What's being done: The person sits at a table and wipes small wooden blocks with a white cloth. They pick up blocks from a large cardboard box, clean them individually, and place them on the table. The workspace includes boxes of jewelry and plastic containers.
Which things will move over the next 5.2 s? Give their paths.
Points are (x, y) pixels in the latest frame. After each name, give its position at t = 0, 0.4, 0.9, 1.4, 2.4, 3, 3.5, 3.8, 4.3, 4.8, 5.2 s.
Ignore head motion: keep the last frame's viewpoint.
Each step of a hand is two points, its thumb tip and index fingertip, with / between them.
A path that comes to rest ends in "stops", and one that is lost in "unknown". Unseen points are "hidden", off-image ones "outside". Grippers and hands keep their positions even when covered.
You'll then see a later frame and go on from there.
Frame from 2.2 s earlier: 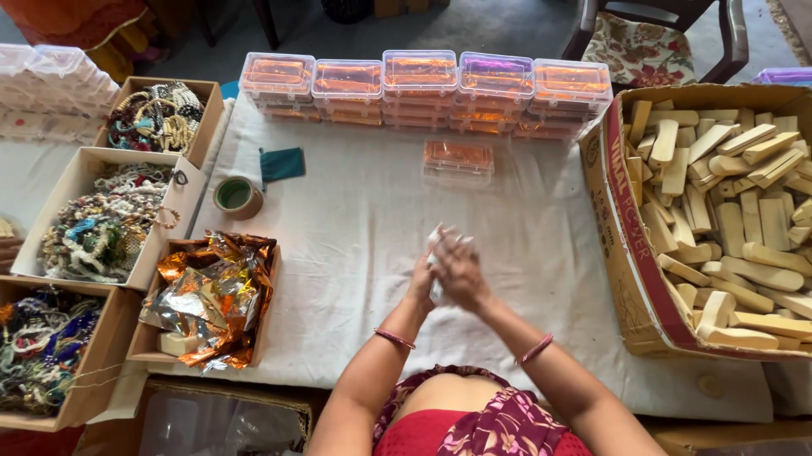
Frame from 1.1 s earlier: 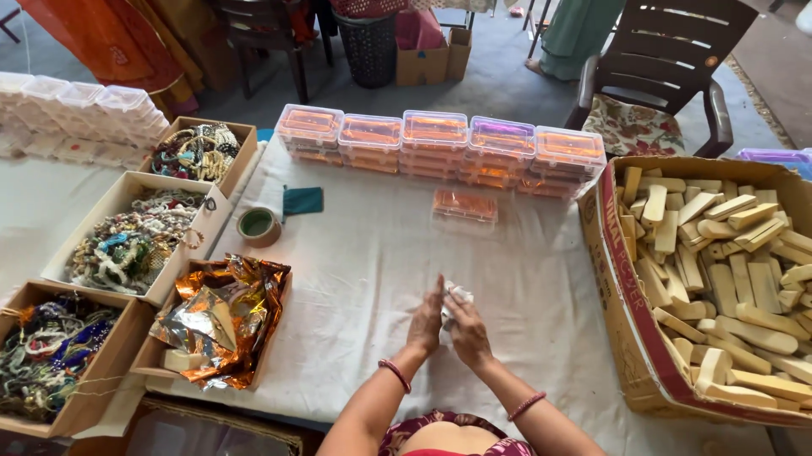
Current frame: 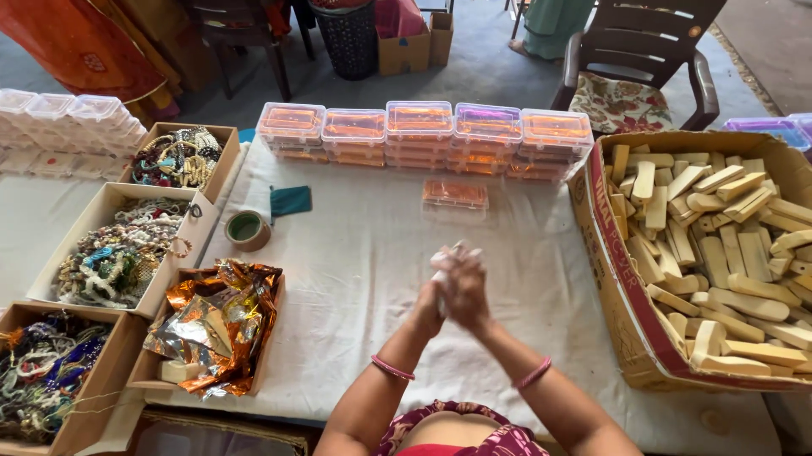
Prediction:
pale wooden blocks held together: (434, 262) (442, 255) (439, 277) (432, 320) (465, 304) (451, 273) (450, 317) (438, 314) (446, 315) (445, 309) (447, 297)
white wiping cloth: (445, 266) (451, 289) (445, 313) (453, 305) (469, 269) (453, 280) (467, 299) (459, 295) (466, 298) (465, 291) (452, 300)
left hand: (432, 268)/(456, 264) (442, 253)/(432, 234) (440, 275)/(425, 255) (435, 322)/(423, 284) (454, 280)/(464, 272) (450, 277)/(443, 259) (455, 334)/(447, 305) (443, 329)/(437, 301) (447, 325)/(437, 304) (444, 322)/(438, 295) (444, 320)/(437, 283)
right hand: (438, 279)/(439, 261) (460, 282)/(450, 270) (457, 300)/(436, 295) (445, 331)/(437, 306) (466, 268)/(480, 249) (471, 266)/(450, 260) (471, 325)/(455, 305) (446, 315)/(452, 293) (449, 320)/(455, 285) (463, 315)/(458, 289) (449, 314)/(451, 290)

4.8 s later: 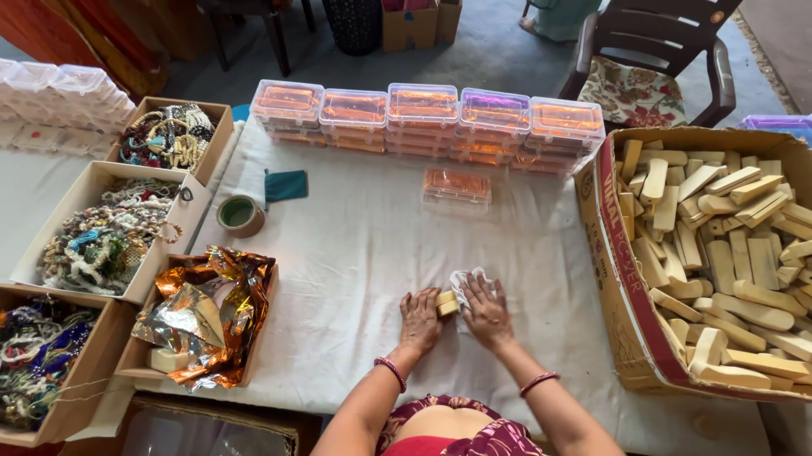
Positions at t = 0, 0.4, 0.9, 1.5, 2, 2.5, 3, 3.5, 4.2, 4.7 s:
pale wooden blocks held together: (444, 303) (446, 291) (449, 278) (463, 290) (457, 272) (450, 255) (439, 261) (436, 261) stops
white wiping cloth: (466, 286) (451, 294) (459, 269) (460, 274) (462, 256) (439, 262) (471, 262) (443, 292) (449, 257) (429, 315)
left hand: (442, 316)/(437, 289) (442, 314)/(437, 277) (452, 281)/(461, 276) (467, 287)/(474, 286) (459, 275)/(462, 260) (442, 261)/(455, 253) (438, 256)/(426, 250) (427, 252)/(446, 247) (453, 265)/(457, 255) (426, 248)/(433, 240)
right hand: (462, 310)/(458, 284) (448, 308)/(451, 283) (444, 295)/(456, 271) (462, 260)/(460, 270) (460, 259)/(467, 246) (438, 276)/(444, 253) (465, 259)/(469, 256) (429, 282)/(435, 255) (445, 252)/(442, 243) (450, 280)/(452, 259)

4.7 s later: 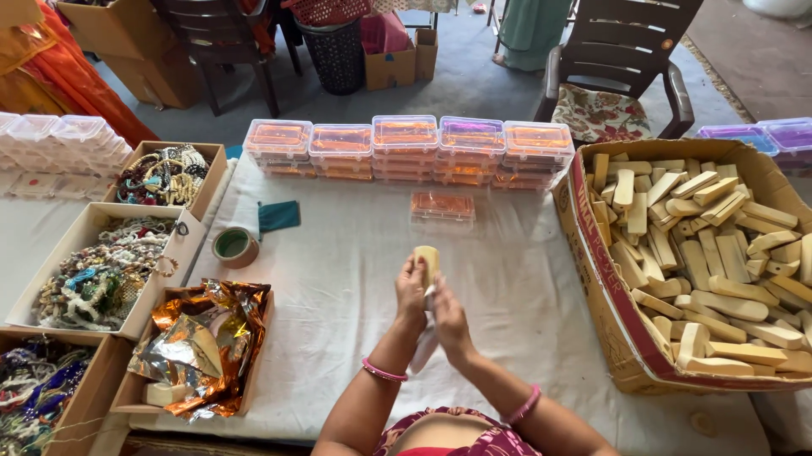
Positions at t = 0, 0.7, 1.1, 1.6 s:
pale wooden blocks held together: (426, 270) (431, 292) (434, 306) (411, 256)
white wiping cloth: (428, 323) (437, 273) (443, 283) (413, 282)
left hand: (420, 259)/(427, 252) (432, 266)/(451, 257) (440, 272)/(450, 264) (401, 245)/(418, 248)
right hand: (445, 287)/(446, 267) (430, 271)/(435, 245) (432, 250)/(437, 253) (423, 297)/(408, 275)

